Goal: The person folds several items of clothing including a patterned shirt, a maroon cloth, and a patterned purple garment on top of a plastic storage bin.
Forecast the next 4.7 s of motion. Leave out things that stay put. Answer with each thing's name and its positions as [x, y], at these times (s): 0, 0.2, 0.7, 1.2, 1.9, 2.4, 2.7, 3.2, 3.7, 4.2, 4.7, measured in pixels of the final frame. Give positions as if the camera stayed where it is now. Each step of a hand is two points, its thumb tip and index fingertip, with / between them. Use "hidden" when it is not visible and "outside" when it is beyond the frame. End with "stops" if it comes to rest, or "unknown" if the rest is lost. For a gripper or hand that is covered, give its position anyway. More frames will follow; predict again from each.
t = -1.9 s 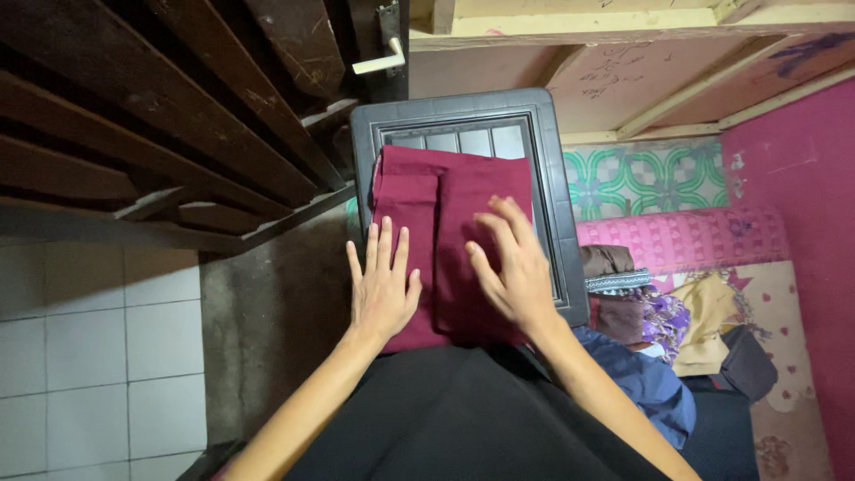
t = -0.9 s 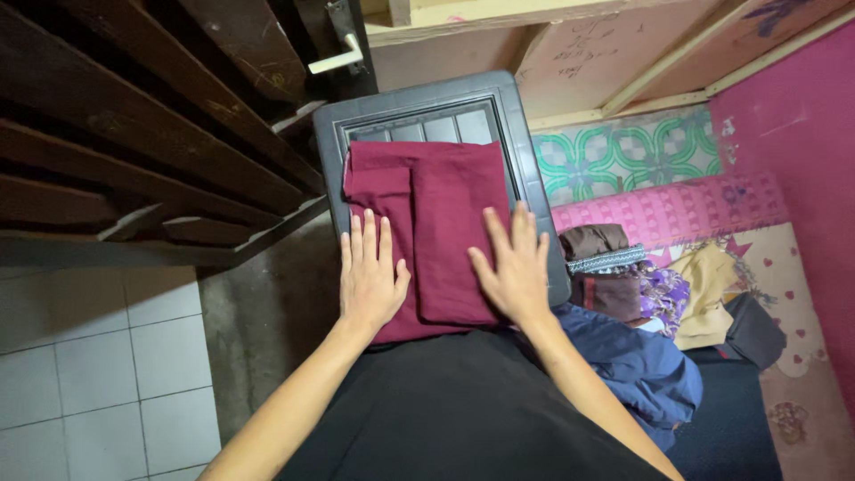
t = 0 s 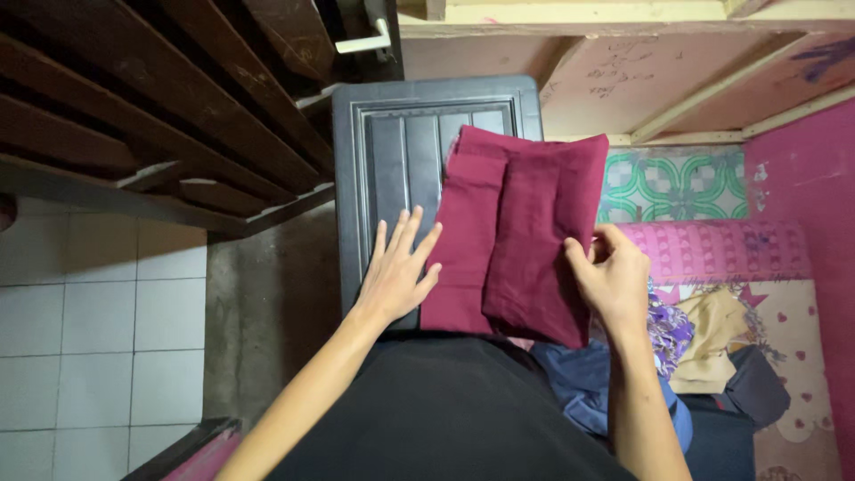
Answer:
maroon cloth: [514, 234] [466, 229] [429, 222] [438, 216] [454, 226] [445, 221] [437, 237] [430, 242] [432, 243] [424, 248] [434, 245]
left hand: [437, 264]/[434, 219] [406, 258]/[412, 225] [388, 248]/[389, 210] [399, 247]/[393, 204] [456, 218]/[479, 190] [475, 205]/[477, 175] [422, 229]/[405, 186] [416, 235]/[404, 185] [416, 235]/[407, 187] [359, 221]/[349, 183] [421, 242]/[414, 193]
right hand: [569, 240]/[584, 237] [463, 244]/[489, 219] [439, 193]/[465, 153] [420, 196]/[445, 153] [437, 277]/[451, 237] [486, 257]/[520, 230] [490, 193]/[517, 162] [478, 224]/[513, 193] [400, 232]/[420, 188] [475, 233]/[503, 197] [410, 230]/[423, 188]

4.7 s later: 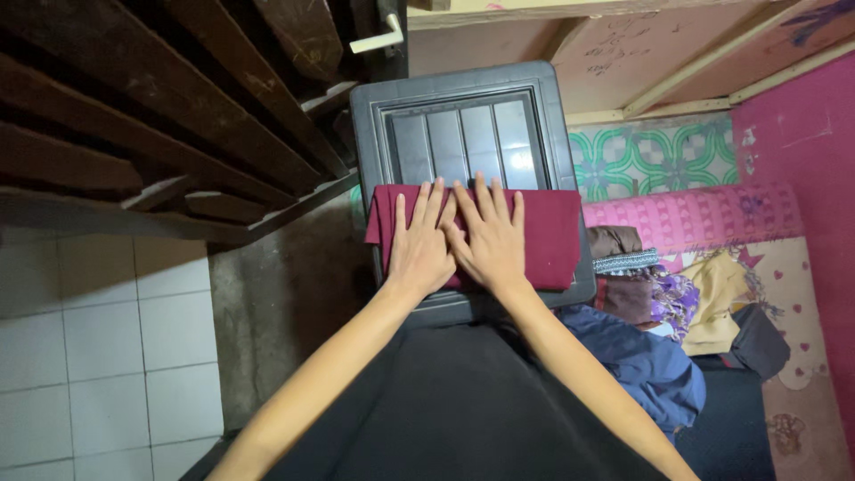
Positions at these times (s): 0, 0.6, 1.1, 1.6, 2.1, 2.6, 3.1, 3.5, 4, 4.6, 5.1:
maroon cloth: [474, 238] [479, 255] [482, 190] [461, 222] [473, 225] [481, 204] [484, 212] [483, 217] [478, 218] [483, 216] [474, 218]
left hand: [460, 235]/[450, 187] [451, 242]/[443, 199] [426, 224]/[439, 201] [442, 246]/[436, 207] [441, 216]/[435, 201] [451, 186]/[444, 168] [461, 176]/[453, 173] [455, 182]/[450, 177] [433, 184]/[431, 162] [473, 217]/[453, 166] [426, 209]/[397, 164]
right hand: [447, 225]/[458, 181] [501, 248]/[526, 199] [539, 235]/[538, 205] [474, 239]/[487, 201] [498, 225]/[529, 194] [521, 192]/[533, 180] [520, 184]/[532, 179] [455, 219]/[475, 170] [488, 211]/[510, 169] [515, 205]/[539, 165] [520, 203]/[550, 165]

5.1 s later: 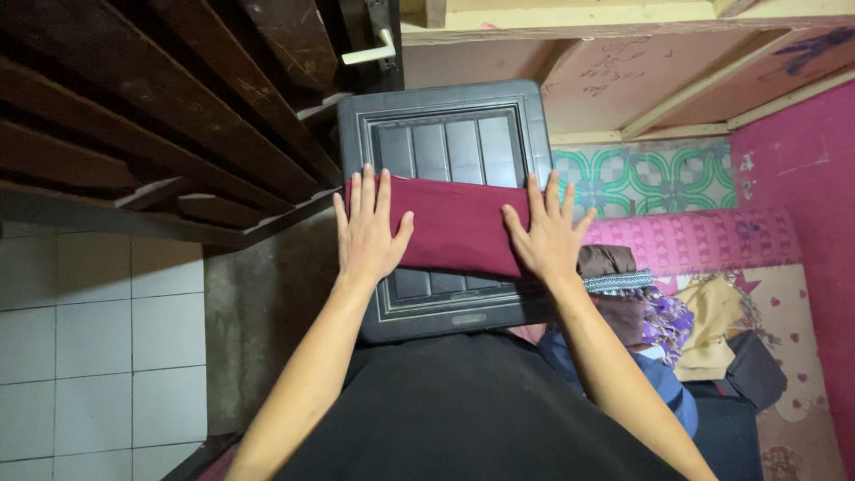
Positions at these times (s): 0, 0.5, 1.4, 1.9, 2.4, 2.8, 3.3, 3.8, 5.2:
maroon cloth: [457, 227] [442, 233] [456, 238] [503, 262] [541, 383] [509, 412] [483, 379] [453, 331] [444, 368]
left hand: [410, 217]/[381, 172] [395, 218]/[375, 176] [425, 289]/[431, 221] [436, 273]/[462, 253] [474, 335]/[495, 333] [470, 348]/[483, 337] [453, 302]/[465, 282] [439, 290]/[451, 250] [428, 292]/[426, 279]
right hand: [503, 213]/[534, 176] [402, 231]/[416, 184] [454, 295]/[467, 219] [497, 312]/[509, 264] [536, 424]/[557, 387] [514, 438]/[538, 415] [532, 384]/[541, 371] [511, 295]/[536, 281] [466, 379]/[492, 362]

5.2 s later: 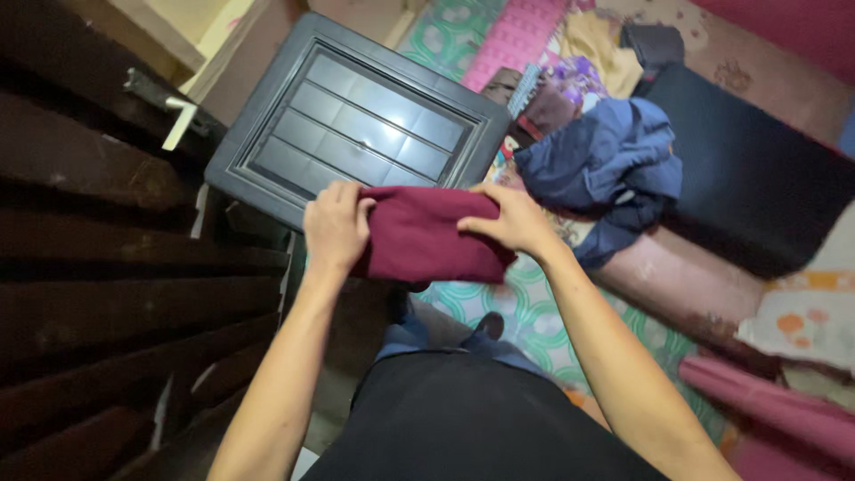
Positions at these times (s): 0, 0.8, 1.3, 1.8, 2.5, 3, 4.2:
maroon cloth: [427, 234] [359, 150] stops
yellow-fronted plastic drawer: hidden [454, 214] [454, 214] [454, 214] [436, 227] [440, 228] [443, 295]
left hand: [371, 199]/[360, 191] [460, 291]/[459, 265] [489, 290]/[476, 272] [475, 294]/[463, 283] [457, 296]/[446, 286] [455, 289]/[445, 281] [485, 301]/[464, 269]
right hand: [459, 232]/[470, 204] [505, 253]/[506, 224] [527, 242]/[524, 218] [482, 241]/[480, 227] [439, 229]/[432, 231] [444, 228]/[441, 233] [523, 254]/[519, 217]

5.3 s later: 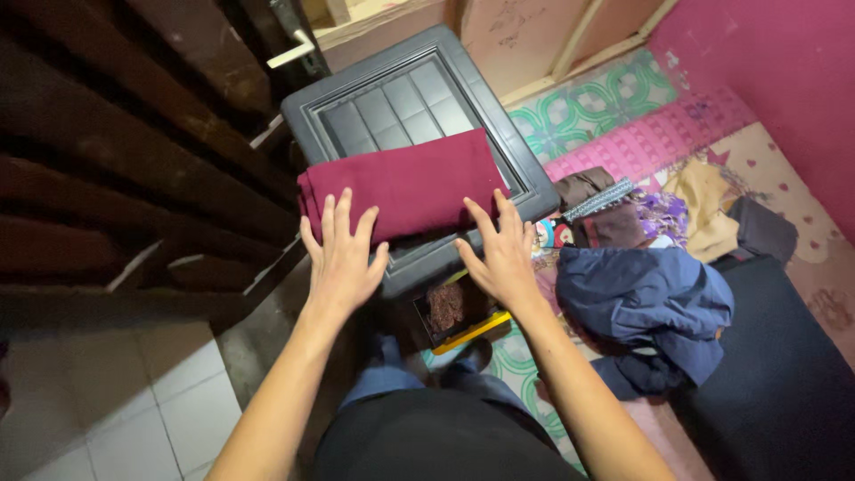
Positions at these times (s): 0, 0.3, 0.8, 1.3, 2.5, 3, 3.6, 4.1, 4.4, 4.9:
maroon cloth: [403, 187] [410, 197] [532, 307] [561, 360] [499, 312] stops
left hand: [385, 248]/[372, 208] [411, 201]/[394, 158] [510, 302]/[499, 282] [495, 351]/[492, 326] [481, 345]/[483, 327] [527, 350]/[539, 321] [579, 324]/[598, 283] [570, 315]/[588, 273] [566, 300]/[579, 258] [561, 268]/[570, 225]
right hand: [458, 246]/[469, 199] [453, 253]/[480, 217] [526, 322]/[547, 310] [555, 357]/[598, 343] [499, 347]/[510, 343] [570, 335]/[592, 317] [649, 370]/[682, 348] [641, 358]/[674, 333] [640, 341]/[672, 314] [636, 305]/[666, 275]

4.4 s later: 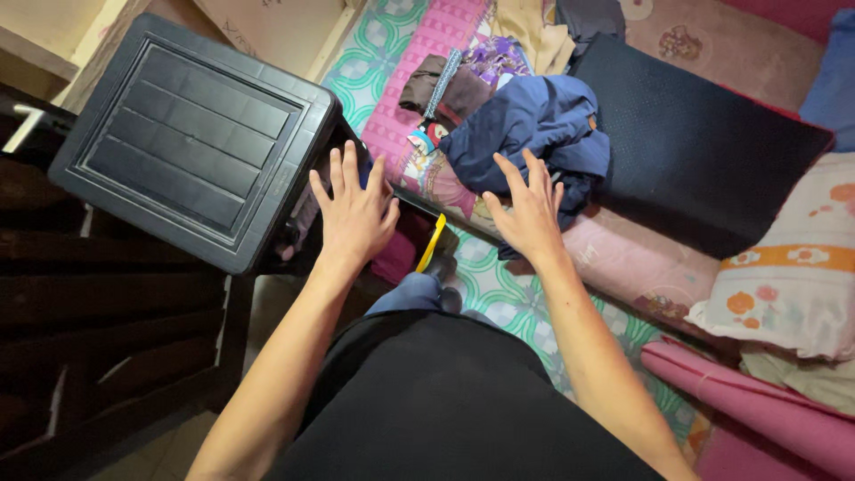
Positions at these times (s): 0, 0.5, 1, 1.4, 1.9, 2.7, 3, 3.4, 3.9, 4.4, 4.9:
purple patterned garment: [493, 60] [493, 60] [493, 60] [493, 60] [493, 60] [493, 60] [493, 60] [488, 47] outside outside [487, 22]
left hand: [396, 204]/[378, 156] [372, 175]/[349, 128] [360, 134]/[340, 89] [342, 90]/[329, 45] [356, 71]/[346, 33] [427, 56]/[413, 31] [445, 44]/[436, 27] [425, 48]/[419, 30] [458, 21]/[449, 1] outside outside
right hand: [486, 200]/[498, 155] [462, 167]/[470, 120] [458, 139]/[468, 94] [445, 95]/[461, 54] [454, 77]/[471, 43] [503, 63]/[514, 40] [497, 55]/[506, 39] [485, 70]/[492, 63] outside outside [473, 59]/outside

